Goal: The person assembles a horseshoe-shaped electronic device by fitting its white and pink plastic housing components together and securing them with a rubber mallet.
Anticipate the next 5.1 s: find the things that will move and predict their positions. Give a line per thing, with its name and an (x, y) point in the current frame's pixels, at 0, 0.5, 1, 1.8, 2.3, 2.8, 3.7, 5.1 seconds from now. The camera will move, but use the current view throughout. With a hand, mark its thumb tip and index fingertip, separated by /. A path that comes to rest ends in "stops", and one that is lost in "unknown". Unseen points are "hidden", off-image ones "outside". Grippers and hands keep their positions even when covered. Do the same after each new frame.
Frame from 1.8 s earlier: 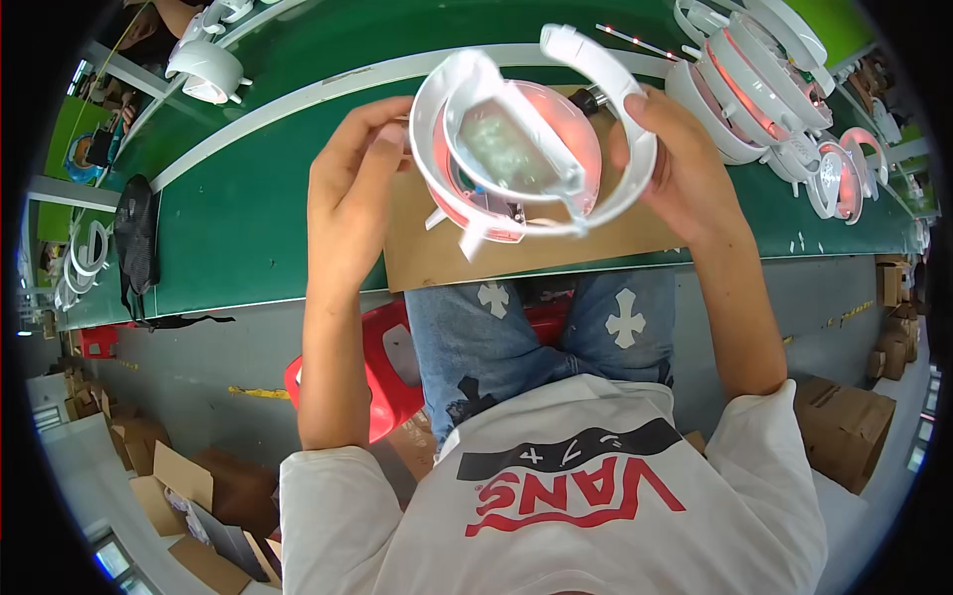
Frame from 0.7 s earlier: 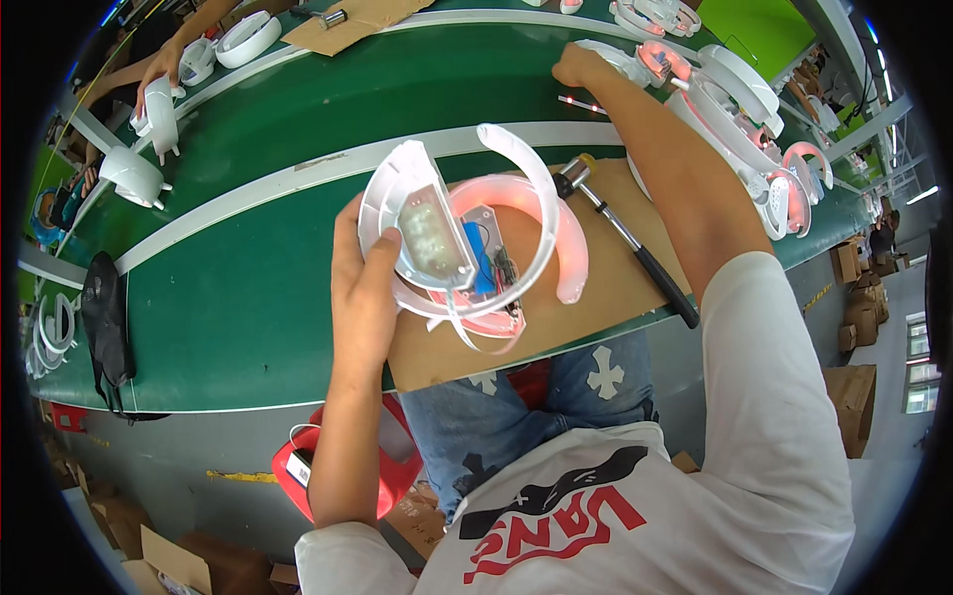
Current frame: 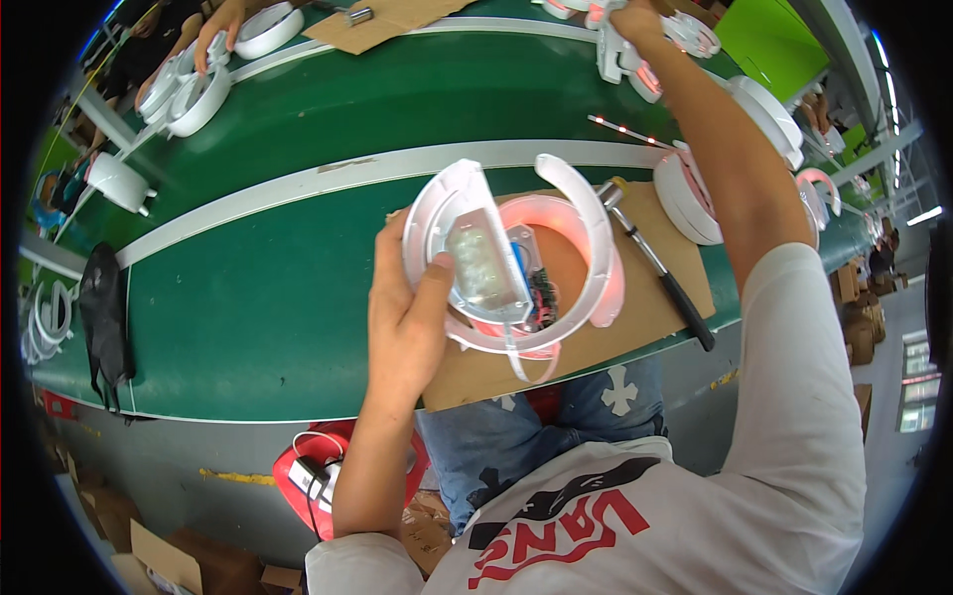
white ring housing half with display: (484, 260) (505, 257) (499, 258) (520, 261) (521, 260) (507, 260) (509, 276) (510, 151)
open white and pink horseshoe device: (625, 52) (643, 55) (615, 62) (584, 53) (514, 26) (229, 235) (229, 295) (236, 284)
left hand: (445, 255)/(427, 208) (465, 252)/(444, 203) (466, 257)/(437, 207) (489, 256)/(456, 204) (480, 245)/(456, 197) (469, 244)/(448, 200) (467, 240)/(456, 209) (513, 337)/(518, 308)
right hand: (623, 5)/outside (649, 9)/(655, 11) (639, 39)/(636, 39) (616, 56)/(625, 61) (561, 13)/(560, 22) (253, 193)/(270, 196) (210, 274)/(199, 212) (627, 169)/(590, 136)

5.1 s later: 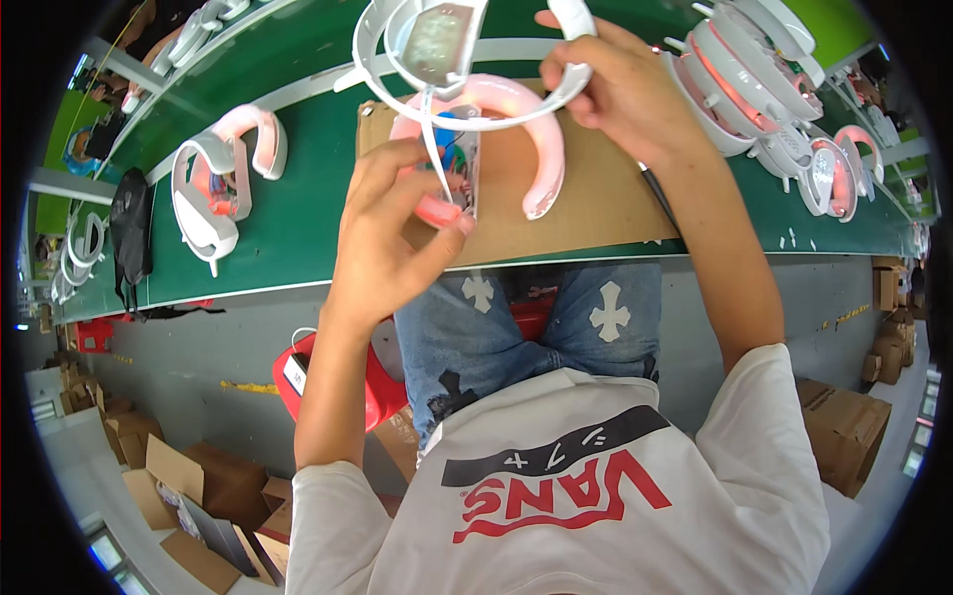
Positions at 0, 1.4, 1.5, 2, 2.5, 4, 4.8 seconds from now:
white ring housing half with display: (447, 45) (475, 74) (475, 78) (478, 82) (473, 59) (453, 92) (483, 112)
pink and white horseshoe housing half: (484, 126) (510, 125) (513, 126) (520, 128) (506, 115) (510, 120) (552, 124)
left hand: (452, 217)/(452, 184) (447, 154)/(446, 151) (445, 153)/(443, 149) (452, 132)/(450, 100) (446, 127)/(458, 80) (416, 150)/(404, 113) (431, 137)/(412, 81)
right hand: (565, 49)/(537, 29) (611, 133)/(603, 94) (611, 133)/(606, 95) (616, 124)/(607, 91) (609, 119)/(602, 79) (594, 123)/(582, 90) (602, 174)/(579, 158)

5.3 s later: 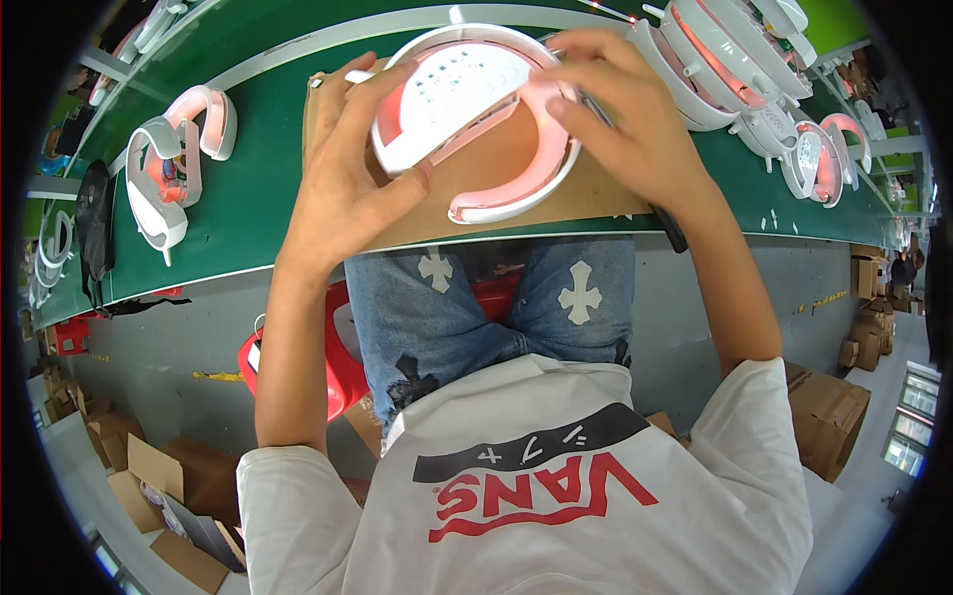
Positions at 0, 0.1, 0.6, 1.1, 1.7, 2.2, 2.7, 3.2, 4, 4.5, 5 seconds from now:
white ring housing half with display: (459, 98) (467, 98) (475, 99) (475, 95) (483, 97) (482, 93) (483, 94) (482, 106) stops
pink and white horseshoe housing half: (533, 126) (544, 122) (557, 133) (556, 136) (560, 140) (565, 137) (567, 137) (562, 144) (556, 127) stops
left hand: (412, 161)/(403, 67) (420, 169)/(426, 68) (416, 98)/(426, 44) (401, 63)/(426, 40) (409, 70)/(431, 44) (410, 66)/(432, 48) (407, 69)/(427, 49) (434, 91)/(427, 55) (474, 131)/(475, 69) (471, 138)/(474, 76) (469, 145)/(479, 83)
right hand: (564, 108)/(549, 74) (547, 73)/(537, 51) (528, 44)/(518, 47) (547, 51)/(538, 41) (550, 54)/(531, 43) (540, 46)/(524, 40) (544, 47)/(534, 37) (550, 79)/(538, 57) (560, 165)/(562, 125) (531, 168)/(546, 127) (558, 155)/(563, 134)

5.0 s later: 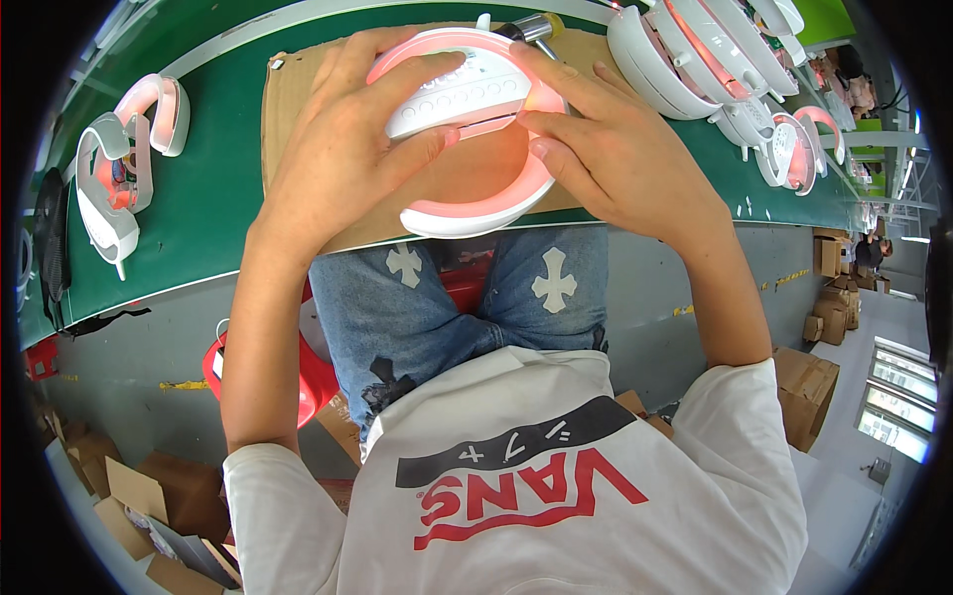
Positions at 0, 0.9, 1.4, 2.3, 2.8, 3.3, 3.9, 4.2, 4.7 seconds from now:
white ring housing half with display: (462, 89) (448, 86) (440, 94) (440, 93) (462, 83) (483, 143) (535, 158) (556, 205) (519, 104)
pink and white horseshoe housing half: (539, 107) (539, 128) (539, 139) (540, 139) (553, 136) (448, 220) (545, 95) (536, 131) (440, 141)
left hand: (445, 130)/(460, 63) (398, 152)/(396, 81) (382, 159)/(386, 80) (391, 144)/(384, 76) (396, 94)/(389, 47) (435, 126)/(393, 32) (495, 235)/(501, 23) (508, 283)/(540, 56) (454, 48)/outside
right hand: (544, 142)/(547, 118) (542, 98)/(524, 50) (509, 83)/(515, 56) (507, 77)/(507, 56) (520, 84)/(522, 27) (530, 191)/(533, 64) (550, 218)/(631, 101) (576, 238)/(656, 125) (525, 154)/(586, 111)

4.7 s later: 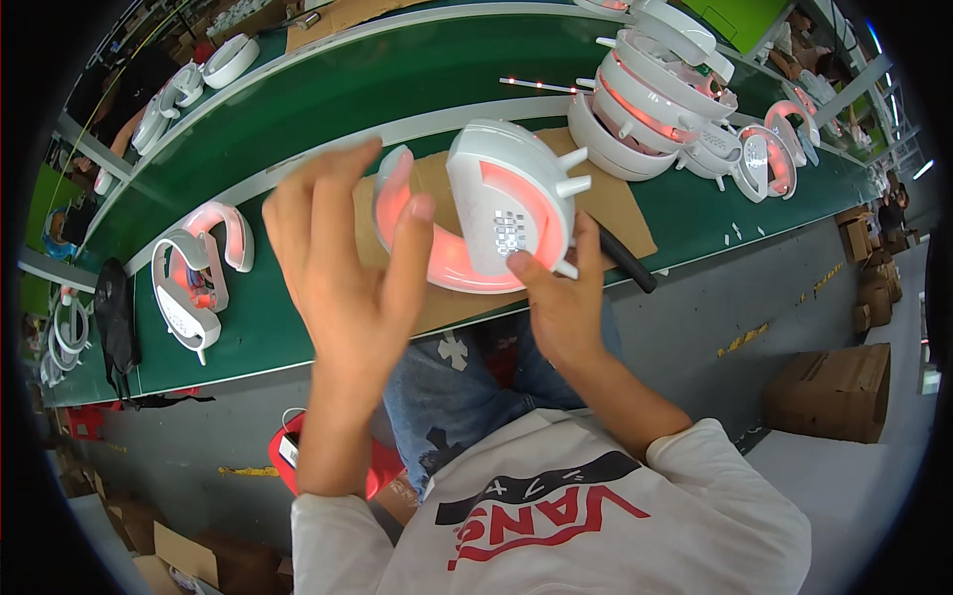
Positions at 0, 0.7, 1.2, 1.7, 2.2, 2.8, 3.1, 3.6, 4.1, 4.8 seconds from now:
white ring housing half with display: (499, 216) (422, 220) (403, 231) (396, 222) (397, 221) (391, 221) (408, 240) (405, 229) (418, 242) (410, 231)
pink and white horseshoe housing half: (447, 256) (363, 165) (404, 170) (395, 168) (391, 174) (389, 172) (391, 189) (410, 263) (423, 275) (423, 265)
rubber mallet: (610, 245) (610, 245) (558, 196) (592, 218) (577, 235) (531, 276) (557, 248) (529, 288) (560, 266) (547, 274)
left hand: (429, 204)/(375, 147) (444, 280)/(429, 163) (411, 301)/(445, 226) (442, 271)/(427, 211) (444, 271)/(426, 217) (445, 269)/(429, 213) (403, 319)/(420, 251) (412, 288)/(411, 231) (411, 305)/(416, 238) (401, 299)/(419, 238)
right hand: (508, 255)/(555, 205) (446, 356)/(435, 306) (606, 255)/(608, 220) (656, 296)/(648, 267) (653, 347)/(649, 299) (619, 362)/(609, 316) (643, 327)/(631, 289) (621, 367)/(612, 318) (647, 346)/(637, 306) (632, 372)/(623, 327)

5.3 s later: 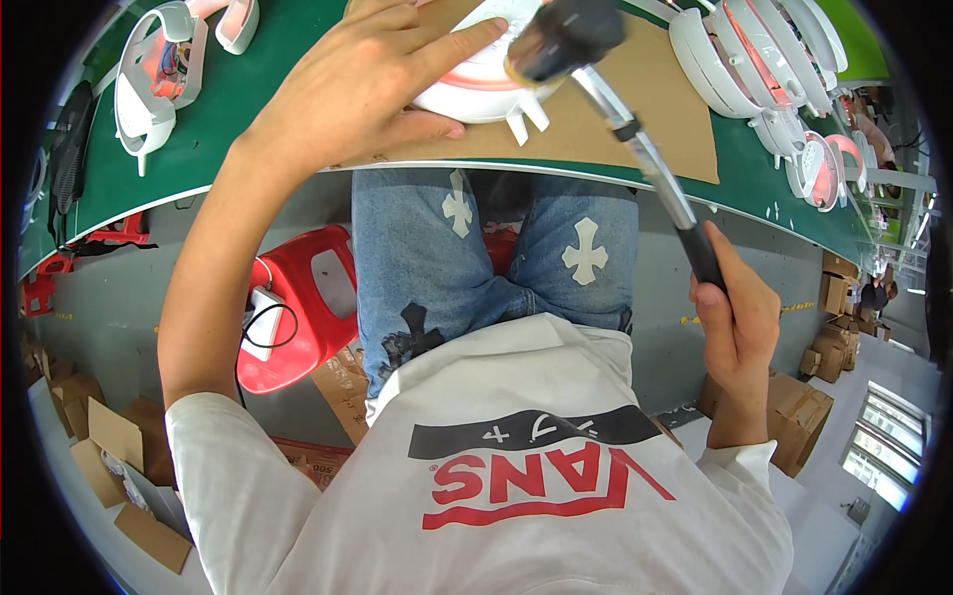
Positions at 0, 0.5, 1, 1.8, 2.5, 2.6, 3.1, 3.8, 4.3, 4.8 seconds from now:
white ring housing half with display: (494, 42) (507, 39) (524, 40) (516, 32) (519, 28) (518, 28) (516, 25) (510, 19) (494, 20) (514, 24)
pink and white horseshoe housing half: (476, 86) (481, 87) (507, 92) (471, 90) (457, 81) (456, 82) (454, 79) (460, 79) (444, 79) (499, 91)
rubber mallet: (637, 146) (616, 156) (706, 144) (618, 152) (625, 139) (623, 139) (623, 135) (615, 125) (606, 128) (620, 141)
left hand: (459, 125)/(498, 23) (455, 120)/(494, 31) (455, 127)/(447, 79) (457, 128)/(455, 71) outside outside outside (414, 8)/(393, 9) outside (507, 127)/(486, 94)
right hand: (700, 283)/(704, 231) (684, 285)/(688, 234) (705, 293)/(714, 237) (690, 279)/(690, 226) (687, 264)/(679, 216) (687, 262)/(678, 212) (683, 255)/(673, 209) (679, 246)/(664, 200) (679, 253)/(668, 205) (688, 263)/(684, 212)

